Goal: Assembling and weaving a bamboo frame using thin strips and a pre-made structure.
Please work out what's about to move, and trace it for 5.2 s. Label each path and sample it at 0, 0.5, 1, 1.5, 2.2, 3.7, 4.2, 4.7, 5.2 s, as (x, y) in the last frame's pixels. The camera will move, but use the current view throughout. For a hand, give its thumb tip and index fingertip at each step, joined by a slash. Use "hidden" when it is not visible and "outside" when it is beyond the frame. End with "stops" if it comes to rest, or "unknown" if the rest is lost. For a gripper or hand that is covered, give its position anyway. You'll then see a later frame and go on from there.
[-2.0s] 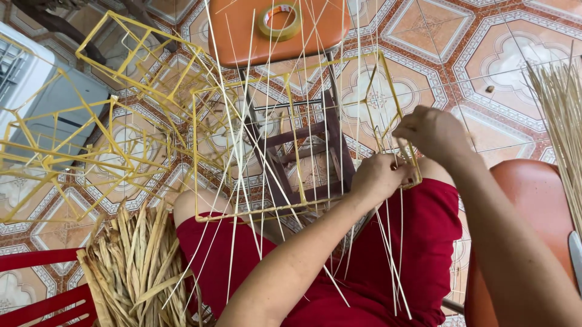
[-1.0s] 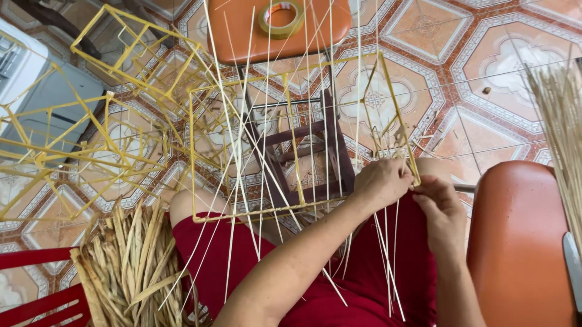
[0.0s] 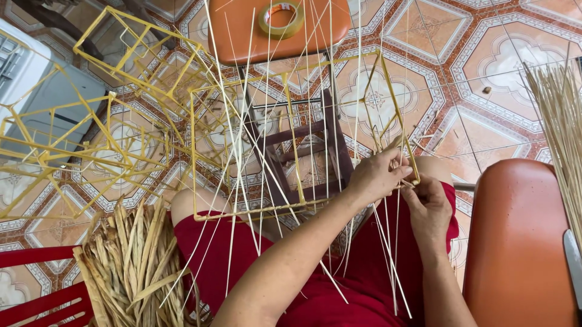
flat tan weaving strip: (403, 173) (406, 178) (409, 181) (409, 184) (417, 192) (427, 204) (454, 177) (430, 140) (429, 147)
right hand: (405, 187)/(415, 176) (404, 185)/(409, 175) (409, 185)/(412, 178) (404, 191)/(417, 189) (431, 200)/(436, 196) (447, 218)/(434, 217) (490, 173)/(494, 177) (431, 126)/(428, 122) (438, 159)/(432, 156)

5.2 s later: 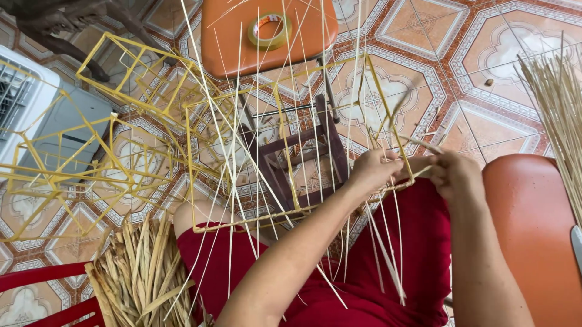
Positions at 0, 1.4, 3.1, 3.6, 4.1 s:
flat tan weaving strip: (423, 145) hidden (475, 185) (486, 145) (421, 138)
steel knife: (577, 249) (577, 249) hidden hidden outside
left hand: (399, 166)/(395, 162) (422, 175)/(418, 178) (407, 177)/(420, 177) (430, 167)/(430, 173) (425, 159)/(418, 168)
right hand: (434, 156)/(427, 154) (404, 193)/(401, 210) outside/(578, 208) unknown

